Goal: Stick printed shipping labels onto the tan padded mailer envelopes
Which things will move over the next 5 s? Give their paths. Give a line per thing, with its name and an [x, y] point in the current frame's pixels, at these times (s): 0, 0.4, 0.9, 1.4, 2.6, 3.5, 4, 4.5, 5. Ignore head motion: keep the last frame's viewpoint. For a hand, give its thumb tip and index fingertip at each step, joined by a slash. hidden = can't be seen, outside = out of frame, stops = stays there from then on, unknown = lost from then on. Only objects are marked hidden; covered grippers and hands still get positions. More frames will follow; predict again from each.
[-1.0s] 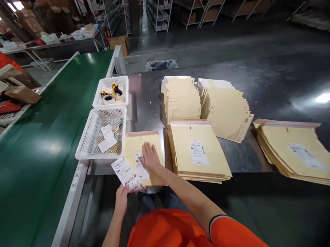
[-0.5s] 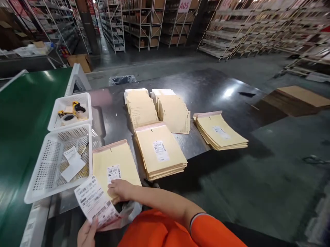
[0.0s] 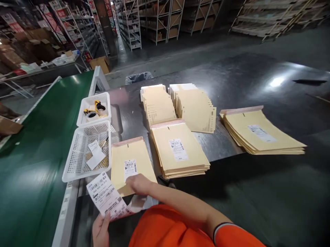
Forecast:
strip of shipping labels: [107, 197] [126, 185] [146, 193] [136, 192] [119, 198] [141, 191] [134, 190] [121, 190] [116, 192]
tan padded mailer: [131, 167] [176, 134] [178, 145] [178, 145] [178, 145] hidden hidden hidden hidden
tan padded mailer: hidden [131, 167] [131, 167] [131, 167] [130, 166] [180, 144] stops
white shipping label: [130, 169] [176, 140] [178, 149] [178, 149] [178, 149] hidden hidden hidden hidden
white shipping label: hidden hidden hidden [133, 185] [131, 170] [181, 146] stops
left hand: [109, 209]/[112, 204] [127, 195]/[129, 193] [143, 202]/[148, 198] [130, 186]/[134, 191] [121, 205]/[125, 202] [141, 202]/[143, 196] [128, 187]/[133, 192] [122, 200]/[124, 197] [116, 205]/[118, 201]
right hand: [131, 187]/[129, 185] [185, 156]/[177, 153] [147, 173]/[145, 168] [133, 172]/[132, 175] [131, 181]/[126, 178] [139, 176]/[138, 174] [131, 164]/[131, 166] [127, 179]/[123, 169] [133, 196]/[128, 187]

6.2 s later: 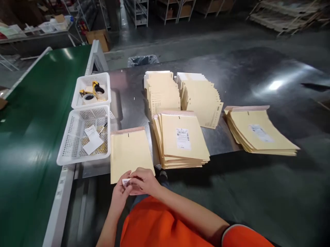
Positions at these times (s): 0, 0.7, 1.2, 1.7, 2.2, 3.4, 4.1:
strip of shipping labels: [129, 185] [123, 187] [114, 175] [127, 176] [142, 177] [121, 181] [119, 185]
tan padded mailer: [131, 154] [131, 154] [131, 154] [151, 128] [183, 135] stops
tan padded mailer: hidden hidden hidden [132, 156] [132, 156] [132, 156] [133, 148]
white shipping label: [127, 183] [130, 159] [130, 162] [160, 131] [183, 138] stops
white shipping label: hidden hidden hidden hidden hidden [131, 158] [133, 146]
left hand: [131, 185]/[130, 176] [123, 194]/[125, 192] [114, 184]/[117, 183] unknown
right hand: [131, 179]/[129, 180] [128, 157]/[126, 149] [128, 185]/[124, 167] [175, 150]/[167, 142] [159, 158]/[157, 151] [126, 167]/[122, 157] [143, 158]/[137, 154]

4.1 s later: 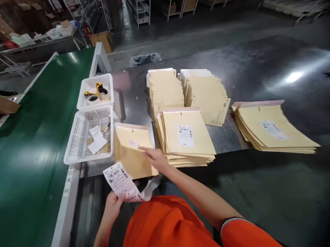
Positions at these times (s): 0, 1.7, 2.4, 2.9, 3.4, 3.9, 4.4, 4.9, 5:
strip of shipping labels: [122, 183] [135, 200] [130, 192] [134, 185] [126, 180] [133, 183] [134, 182] [143, 192] [146, 196]
tan padded mailer: [135, 146] [185, 132] [185, 132] hidden hidden hidden hidden hidden hidden
tan padded mailer: hidden [133, 156] [133, 156] [185, 118] [187, 131] stops
white shipping label: [135, 144] [185, 135] [185, 135] hidden hidden hidden hidden hidden hidden
white shipping label: hidden [135, 160] [134, 158] [188, 124] [190, 134] stops
white shipping label: hidden hidden hidden hidden hidden hidden [131, 178] [135, 163] [135, 162]
left hand: [125, 191]/[127, 188] [135, 206]/[134, 207] [124, 190]/[125, 187] [126, 184]/[127, 178] [112, 181]/[112, 174] [134, 184]/[125, 171] [132, 177]/[133, 182] [141, 204]/[140, 202] [140, 207]/[141, 203]
right hand: [144, 156]/[138, 152] [135, 149]/[136, 142] [133, 179]/[130, 169] [194, 142]/[187, 139] [137, 186]/[138, 185] [135, 181]/[137, 166] [131, 170]/[132, 170] [134, 150]/[133, 148] [135, 149]/[134, 146]

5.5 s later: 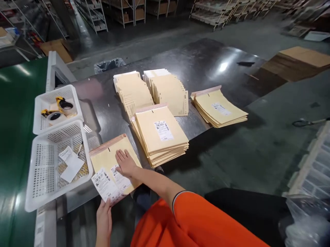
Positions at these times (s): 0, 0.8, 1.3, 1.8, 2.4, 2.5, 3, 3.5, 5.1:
strip of shipping labels: [107, 187] [118, 194] [132, 196] [125, 191] [108, 192] [108, 192] [114, 190] [128, 189] [105, 190]
tan padded mailer: [115, 167] [155, 122] [160, 128] [160, 128] [160, 128] [160, 128] [160, 128] hidden hidden
tan padded mailer: hidden [117, 167] [117, 167] [117, 167] [117, 167] [117, 167] [107, 140] [158, 128] [157, 128]
white shipping label: [120, 178] [158, 127] [162, 131] [162, 131] [162, 131] [162, 131] [162, 131] hidden hidden
white shipping label: hidden hidden hidden [117, 173] [119, 172] [119, 172] [118, 142] [160, 129] [158, 130]
left hand: [110, 197]/[109, 192] [119, 204]/[117, 200] [128, 208]/[126, 200] [121, 191]/[125, 190] [110, 198]/[110, 194] [112, 199]/[112, 195] [117, 203]/[116, 199] [128, 204]/[129, 200] [112, 197]/[112, 193]
right hand: [116, 175]/[115, 161] [164, 142]/[157, 141] [123, 183]/[122, 179] [115, 162]/[115, 164] [115, 174]/[112, 161] [119, 182]/[115, 167] [132, 157]/[125, 152] [151, 160]/[149, 149] [117, 168]/[114, 159]

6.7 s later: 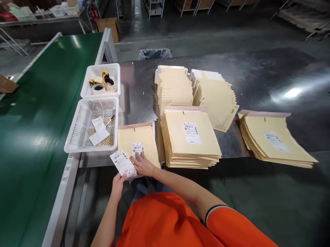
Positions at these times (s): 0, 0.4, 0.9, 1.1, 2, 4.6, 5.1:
strip of shipping labels: [123, 165] [123, 165] [124, 164] [125, 165] [129, 167] hidden [146, 174]
white shipping label: [138, 152] [139, 150] [143, 149] [145, 148] [196, 132] stops
right hand: [135, 168]/[130, 164] [146, 149]/[143, 147] unknown

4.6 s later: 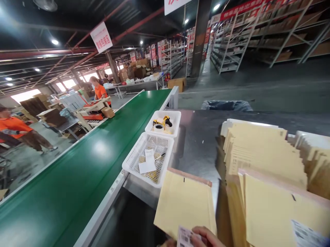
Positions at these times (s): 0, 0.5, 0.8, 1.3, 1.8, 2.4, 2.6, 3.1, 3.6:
strip of shipping labels: hidden outside outside [169, 224] [165, 243] outside outside [185, 242] [168, 236]
tan padded mailer: [186, 206] [186, 206] [186, 206] [186, 206] [188, 205] outside stops
white shipping label: hidden [187, 241] [186, 218] [182, 215] [194, 211] outside outside stops

